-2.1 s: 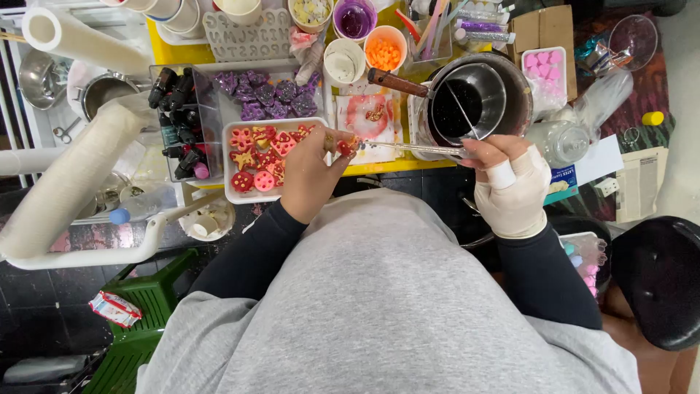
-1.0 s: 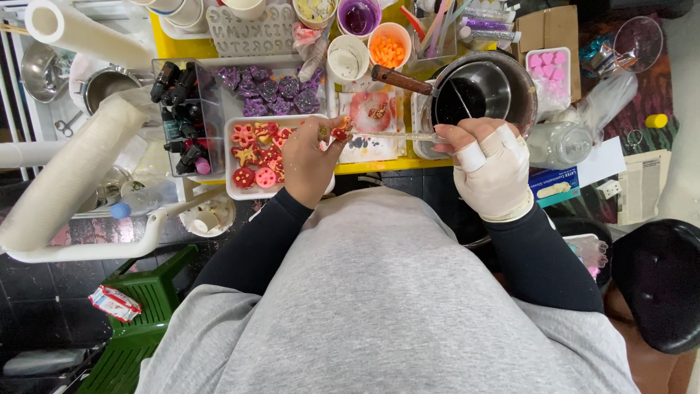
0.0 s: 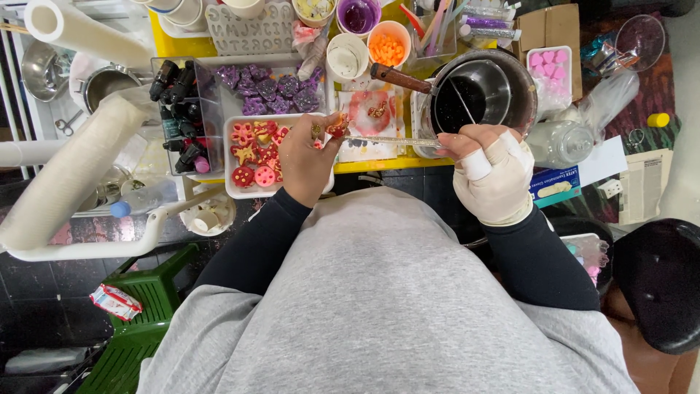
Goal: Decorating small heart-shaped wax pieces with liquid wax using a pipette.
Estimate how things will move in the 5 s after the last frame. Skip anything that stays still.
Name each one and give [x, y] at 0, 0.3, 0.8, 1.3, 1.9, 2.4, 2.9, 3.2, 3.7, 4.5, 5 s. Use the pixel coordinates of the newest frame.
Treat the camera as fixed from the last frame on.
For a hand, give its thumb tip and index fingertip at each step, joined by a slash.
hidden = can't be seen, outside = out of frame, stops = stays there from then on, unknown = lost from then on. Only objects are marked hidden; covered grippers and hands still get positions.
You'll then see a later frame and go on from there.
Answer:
clear plastic pipette: [400, 140] [399, 140] [401, 137] [398, 144] [409, 134] [408, 129] [411, 134] [412, 131] [436, 136] [461, 148] [465, 142]
small red and gold wax piece: [337, 126] [336, 125] [334, 125] [334, 125] [337, 127] [337, 130] [339, 132] [342, 133] [345, 129] [364, 106] [357, 110]
left hand: [342, 139]/[331, 120] [340, 138]/[328, 123] [336, 139]/[328, 122] [338, 137]/[325, 125] [342, 138]/[332, 122] [346, 142]/[334, 122] [348, 141]/[334, 128] [352, 145]/[338, 130] [354, 139]/[334, 128] [355, 108]/[356, 99] [340, 119]/[333, 107]
right hand: [449, 147]/[444, 139] [445, 148]/[439, 138] [453, 148]/[440, 135] [453, 152]/[437, 140] [452, 146]/[441, 133] [456, 139]/[446, 129] [459, 143]/[452, 134] [459, 143]/[451, 133] [488, 140]/[486, 134] [497, 156]/[514, 151] [505, 151]/[514, 149]

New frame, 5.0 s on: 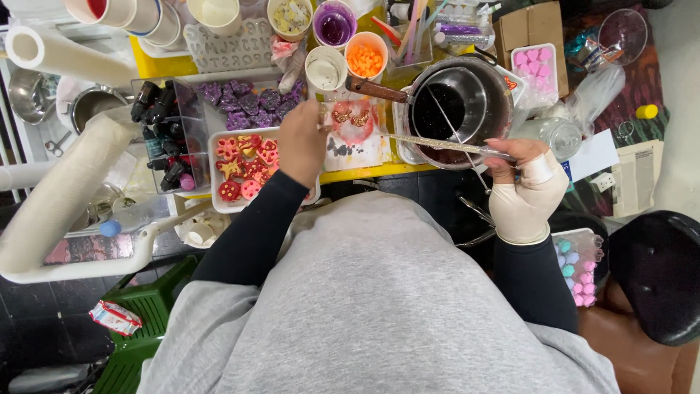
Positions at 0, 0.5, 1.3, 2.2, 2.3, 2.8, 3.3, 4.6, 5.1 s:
clear plastic pipette: [446, 144] [411, 145] [407, 156] [404, 125] [402, 124] [391, 104] [360, 139] [363, 141] [385, 132]
red and gold butterfly wax piece: hidden [287, 144] [296, 139] [312, 150] [315, 152] [329, 151] [344, 158] [342, 170] [343, 166]
thin gold-stained brush: hidden hidden hidden [278, 153] [281, 151] [295, 153] [311, 158] [301, 166] [299, 161]
left hand: [325, 126]/[318, 115] [287, 181]/[276, 171] [305, 148]/[283, 137] [311, 158]/[295, 139] [314, 159]/[298, 142] [337, 166]/[307, 151] [350, 176]/[327, 148] [350, 188]/[311, 168] [347, 187]/[309, 160]
right hand: [485, 151]/[494, 149] [441, 146]/[452, 143] [438, 159]/[447, 150] [435, 149]/[448, 141] [428, 150]/[445, 144] [391, 159]/[388, 134] [369, 162]/[359, 158] [363, 160]/[354, 172] [362, 160]/[361, 144]

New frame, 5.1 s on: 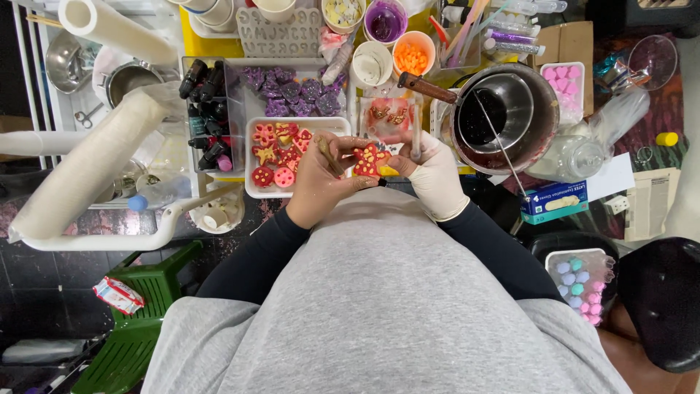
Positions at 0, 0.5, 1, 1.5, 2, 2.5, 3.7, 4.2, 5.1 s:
clear plastic pipette: [416, 131] [417, 135] [421, 130] [425, 130] [427, 134] [427, 134] [401, 138] [403, 144] [422, 137]
red and gold butterfly wax piece: [371, 161] [376, 161] [375, 157] [374, 149] [378, 146] [378, 149] [380, 147] [382, 148] [382, 158]
thin gold-stained brush: [327, 152] [336, 151] [336, 148] [332, 142] [341, 143] [340, 147] [339, 148] [341, 147] [342, 163]
left hand: [372, 182]/[338, 152] [376, 182]/[345, 153] [373, 174]/[346, 150] [365, 159]/[348, 146] [368, 154]/[355, 148] [377, 164]/[354, 147] [371, 155]/[353, 148] [370, 153]/[353, 148] [389, 175]/[356, 163]
right hand: [390, 156]/[390, 141] [392, 153]/[391, 156] [396, 144]/[392, 154] [402, 143]/[400, 140] [395, 152]/[392, 143] [396, 147]/[397, 149] [387, 151]/[390, 149] [391, 150]/[387, 145] [398, 158]/[393, 163]

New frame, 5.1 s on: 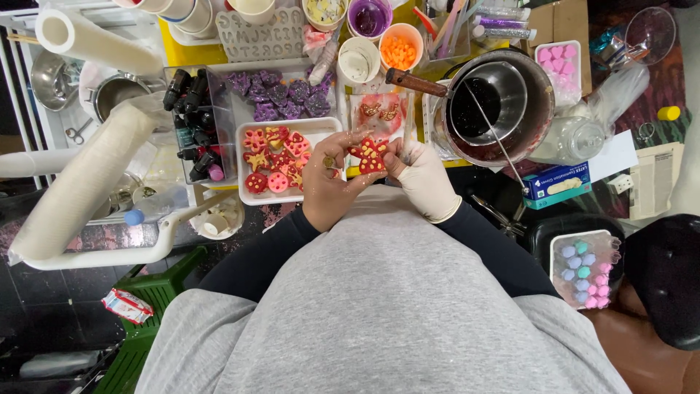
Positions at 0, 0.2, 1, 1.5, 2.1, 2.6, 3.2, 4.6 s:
clear plastic pipette: [409, 131] [415, 123] [417, 142] [443, 159] [435, 155] [415, 141] [385, 140] [422, 156]
red and gold butterfly wax piece: [370, 154] [372, 157] [361, 146] [368, 145] [374, 150] [357, 147] [351, 152] [370, 161]
thin gold-stained brush: [329, 162] [329, 163] [337, 149] [349, 151] [356, 155] [339, 152] [329, 156] [349, 164]
left hand: [378, 171]/[343, 162] [379, 175]/[346, 160] [362, 165]/[341, 149] [359, 164]/[347, 151] [362, 170]/[357, 153] [355, 166]/[357, 126] [351, 173]/[346, 130] [367, 180]/[375, 140]
right hand: [386, 153]/[382, 159] [389, 152]/[383, 159] [438, 170]/[452, 154] [490, 163]/[494, 148] [502, 149]/[497, 146] [459, 157]/[463, 145] [419, 161]/[439, 144] [484, 147]/[481, 147]

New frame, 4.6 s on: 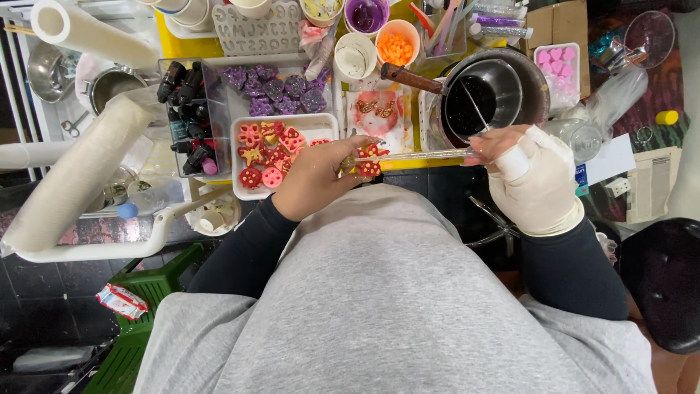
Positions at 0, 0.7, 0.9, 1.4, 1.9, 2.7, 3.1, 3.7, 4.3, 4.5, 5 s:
clear plastic pipette: [421, 155] [400, 155] [394, 155] [387, 153] [431, 139] [422, 136] [418, 134] [423, 137] [424, 136] [419, 134] [416, 144]
red and gold butterfly wax piece: [370, 160] [365, 161] [363, 161] [361, 159] [358, 146] [350, 136] [346, 136] stops
thin gold-stained brush: [348, 163] [349, 166] [347, 166] [344, 166] [336, 151] [329, 149] [324, 148] stops
left hand: [366, 180]/[374, 139] [361, 179]/[368, 145] [359, 180]/[365, 144] [360, 179]/[359, 147] [357, 167]/[358, 123] [345, 157]/[330, 153] [345, 155]/[324, 152] stops
right hand: [483, 147]/[481, 146] [450, 151]/[439, 138] [442, 152]/[430, 135] [438, 154]/[425, 131] [482, 137]/[483, 124] [474, 140]/[466, 130] [474, 139]/[464, 127] [470, 138]/[462, 135] [473, 139]/[464, 136] [465, 143]/[461, 134] [463, 145]/[458, 151]

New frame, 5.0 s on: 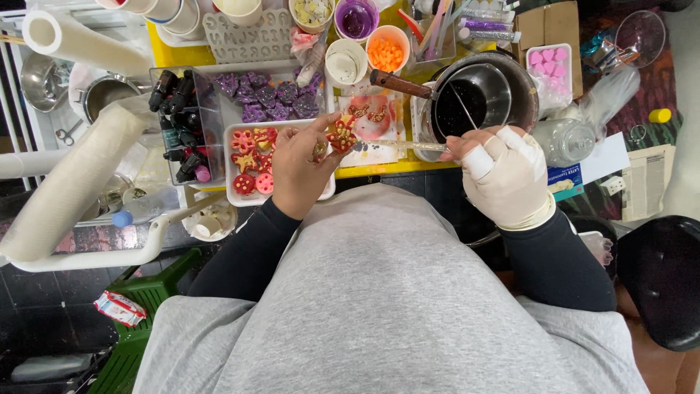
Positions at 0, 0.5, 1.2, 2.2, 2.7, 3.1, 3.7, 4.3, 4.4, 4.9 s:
clear plastic pipette: [411, 144] [411, 145] [420, 154] [411, 151] [415, 151] [418, 153] [429, 153] [420, 148] [424, 142] [431, 150]
left hand: [340, 153]/[320, 152] [345, 151]/[318, 154] [354, 159]/[327, 159] [349, 160]/[332, 156] [349, 158]/[333, 157] stops
right hand: [458, 144]/[453, 150] [462, 151]/[455, 143] [459, 155]/[459, 147] [460, 155]/[452, 150] [458, 153]/[457, 152] [460, 155]/[465, 151] [470, 156]/[467, 157] [467, 158]/[464, 149] [479, 160]/[468, 151] [469, 160]/[468, 154]

